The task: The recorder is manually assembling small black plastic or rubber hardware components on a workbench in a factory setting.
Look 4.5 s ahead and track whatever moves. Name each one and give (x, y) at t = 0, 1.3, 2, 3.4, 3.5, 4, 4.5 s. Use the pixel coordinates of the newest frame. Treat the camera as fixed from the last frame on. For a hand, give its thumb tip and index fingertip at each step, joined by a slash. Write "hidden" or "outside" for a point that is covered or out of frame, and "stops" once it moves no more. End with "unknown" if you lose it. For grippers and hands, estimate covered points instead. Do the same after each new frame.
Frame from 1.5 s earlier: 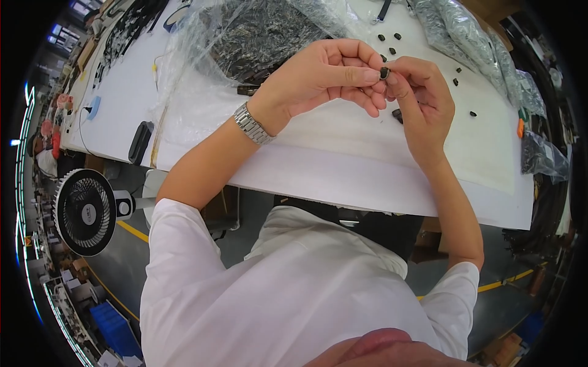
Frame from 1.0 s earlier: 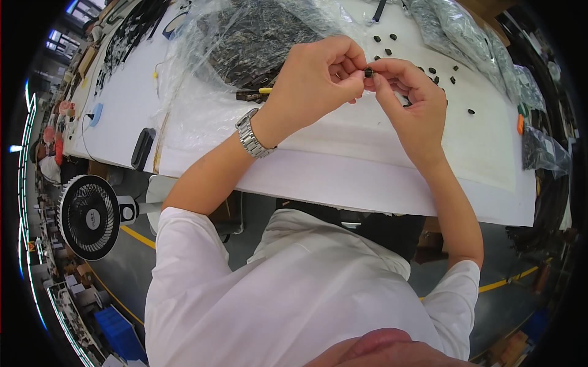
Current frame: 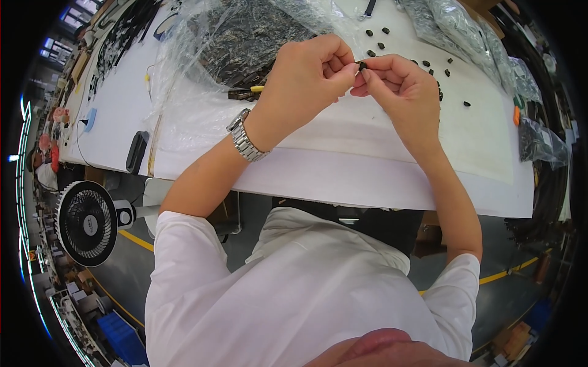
small black loop: hidden hidden hidden hidden hidden (334, 88) (354, 79)
left hand: (351, 67)/(347, 67) (348, 63)/(348, 61) (359, 62)/(356, 62) (318, 45)/(317, 44) (311, 49)/(310, 44) (327, 85)/(328, 78) (355, 75)/(352, 77)
right hand: (366, 74)/(360, 66) (366, 67)/(358, 62) (373, 64)/(357, 66) (414, 70)/(414, 70) (417, 71)/(417, 63) (363, 91)/(357, 80) (364, 73)/(358, 71)

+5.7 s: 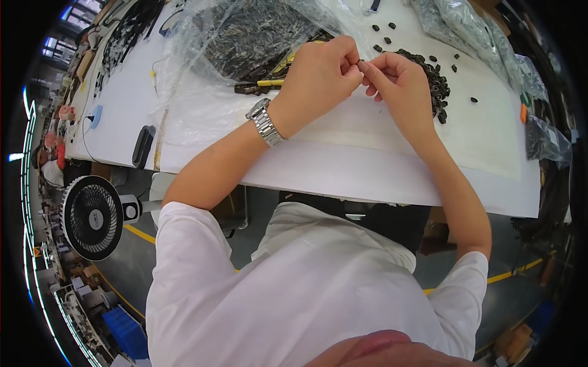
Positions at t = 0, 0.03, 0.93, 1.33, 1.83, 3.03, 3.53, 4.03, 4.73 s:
small black loop: (360, 62) (360, 62) (345, 65) (354, 76) (370, 67) (366, 59) (366, 63) (367, 61) (363, 66)
left hand: (356, 66)/(351, 66) (356, 66)/(351, 65) (345, 66)/(344, 64) (350, 71)/(347, 71) (364, 67)/(363, 67) (356, 62)/(359, 53) (357, 65)/(357, 55) (358, 63)/(359, 54) (357, 68)/(354, 61)
right hand: (362, 63)/(365, 72) (362, 64)/(366, 74) (354, 68)/(353, 68) (360, 81)/(363, 83) (373, 70)/(377, 67) (370, 65)/(364, 57) (372, 70)/(363, 65) (370, 70)/(371, 67) (371, 70)/(366, 64)

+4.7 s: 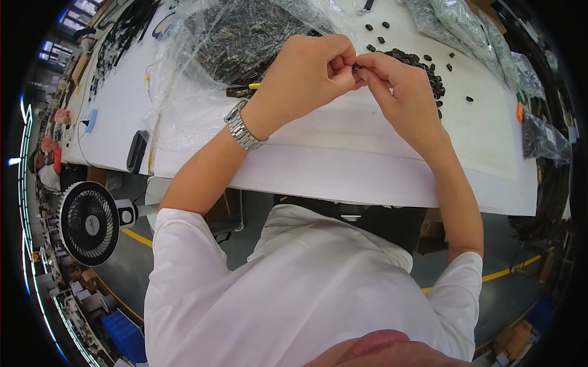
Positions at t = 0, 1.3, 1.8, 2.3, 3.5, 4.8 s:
left hand: (350, 69)/(347, 63) (354, 62)/(353, 65) (351, 60)/(351, 60) (350, 63)/(351, 61) (354, 64)/(352, 63) (334, 65)/(336, 61)
right hand: (365, 71)/(359, 65) (363, 70)/(355, 68) (367, 65)/(362, 60) (376, 62)/(358, 63) (368, 59)/(357, 62) (351, 61)/(344, 55)

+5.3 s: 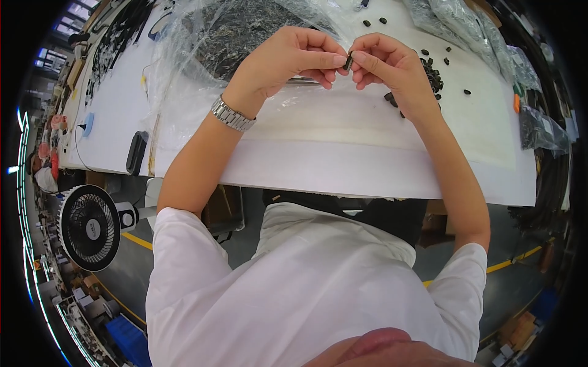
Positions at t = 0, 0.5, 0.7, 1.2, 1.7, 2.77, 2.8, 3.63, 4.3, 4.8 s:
small black loop: (348, 62) (347, 65) (346, 66) (348, 58) (348, 56) (354, 67) (354, 69) (351, 73) (360, 53) (354, 50)
left hand: (345, 60)/(344, 62) (343, 63)/(344, 62) (346, 63)/(344, 65) (342, 61)/(335, 59) (342, 56)/(336, 55) (349, 58)/(348, 64) (350, 60)/(349, 66) (356, 74)/(346, 75) (350, 50)/(362, 52) (347, 55)/(344, 49)
right hand: (358, 55)/(352, 54) (356, 56)/(349, 53) (354, 56)/(348, 56) (350, 60)/(351, 72) (351, 59)/(353, 66) (361, 60)/(355, 66) (361, 62)/(355, 68) (358, 72)/(359, 74) (369, 53)/(363, 45) (360, 57)/(355, 44)

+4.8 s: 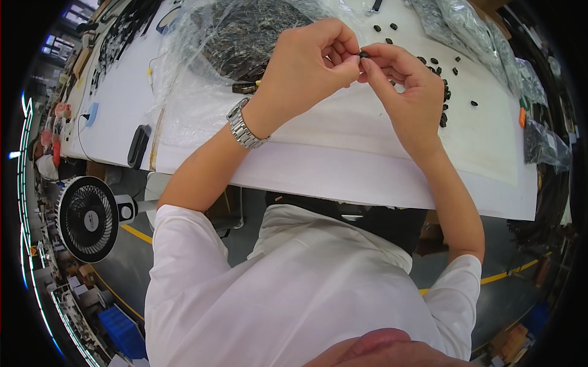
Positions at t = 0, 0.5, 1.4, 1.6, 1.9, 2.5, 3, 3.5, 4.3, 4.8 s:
left hand: (356, 60)/(354, 54) (356, 61)/(357, 60) (360, 58)/(354, 56) (358, 52)/(357, 52) (359, 52)/(356, 51) (360, 49)/(360, 55) (365, 60)/(361, 57) (364, 60)/(360, 59) (297, 48)/(294, 44) (314, 53)/(312, 50)
right hand: (369, 63)/(365, 49) (370, 66)/(361, 58) (375, 58)/(361, 52) (373, 56)/(360, 49) (374, 57)/(360, 56) (374, 60)/(358, 61) (378, 63)/(363, 58) (374, 65)/(366, 54) (425, 75)/(424, 62) (349, 63)/(348, 56)

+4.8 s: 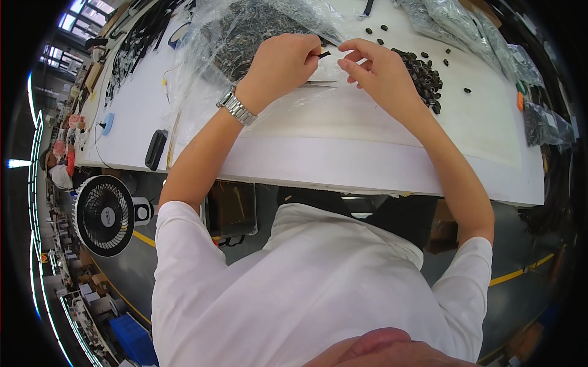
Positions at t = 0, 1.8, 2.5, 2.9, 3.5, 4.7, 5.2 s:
small black loop: (323, 55) (348, 66) (352, 73) (349, 82) (359, 55) (352, 61) (351, 58)
left hand: (313, 59)/(311, 56) (342, 63)/(337, 62) (348, 70)/(346, 71) (351, 81)/(341, 82) (352, 54)/(356, 57) (349, 64)/(347, 61) (343, 60)/(342, 55)
right hand: (344, 64)/(343, 58) (354, 55)/(346, 64) (357, 67)/(350, 71) (354, 82)/(353, 83) (365, 59)/(368, 58) (361, 65)/(352, 59) (356, 65)/(353, 63)

